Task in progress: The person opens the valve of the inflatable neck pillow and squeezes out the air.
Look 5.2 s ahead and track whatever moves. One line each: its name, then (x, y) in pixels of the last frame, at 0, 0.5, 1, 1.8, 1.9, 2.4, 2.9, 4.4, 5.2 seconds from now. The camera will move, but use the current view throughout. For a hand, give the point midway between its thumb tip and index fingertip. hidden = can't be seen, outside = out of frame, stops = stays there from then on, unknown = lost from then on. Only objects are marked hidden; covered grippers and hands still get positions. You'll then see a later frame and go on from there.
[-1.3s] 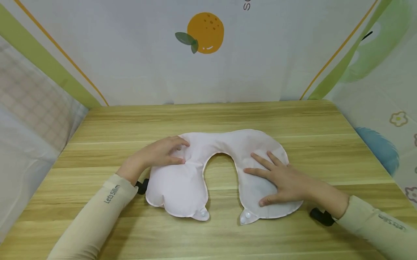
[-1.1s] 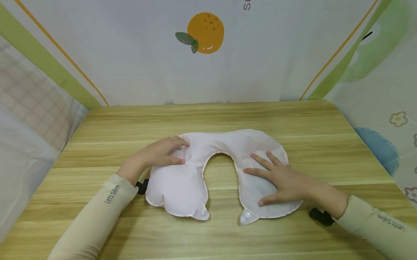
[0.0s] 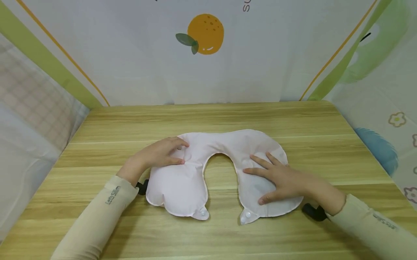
left hand: (182, 154) (181, 151) (180, 154) (179, 156) (179, 156) (178, 157) (179, 157) (228, 167) (250, 170)
right hand: (248, 186) (252, 179) (253, 186) (252, 187) (252, 187) (252, 187) (252, 188) (265, 172) (260, 179)

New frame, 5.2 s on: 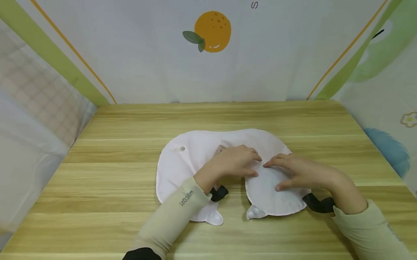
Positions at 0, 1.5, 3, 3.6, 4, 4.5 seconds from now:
left hand: (256, 169) (254, 173) (251, 175) stops

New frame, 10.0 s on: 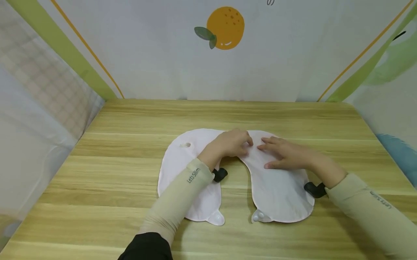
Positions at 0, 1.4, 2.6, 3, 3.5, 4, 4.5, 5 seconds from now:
left hand: (247, 149) (241, 148) (233, 148) (232, 148) (230, 148) (233, 149) (227, 151) (221, 150)
right hand: (259, 157) (257, 158) (263, 157) (267, 158) (277, 163) (261, 158) (253, 159) (255, 159)

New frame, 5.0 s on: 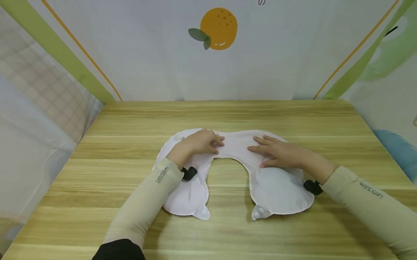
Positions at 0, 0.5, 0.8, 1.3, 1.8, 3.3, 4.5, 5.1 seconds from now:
left hand: (218, 150) (213, 150) (212, 148) (205, 151) (200, 151) (185, 148) (167, 160) (165, 190)
right hand: (252, 158) (253, 157) (251, 154) (240, 158) (243, 159) (252, 158) (229, 157) (194, 186)

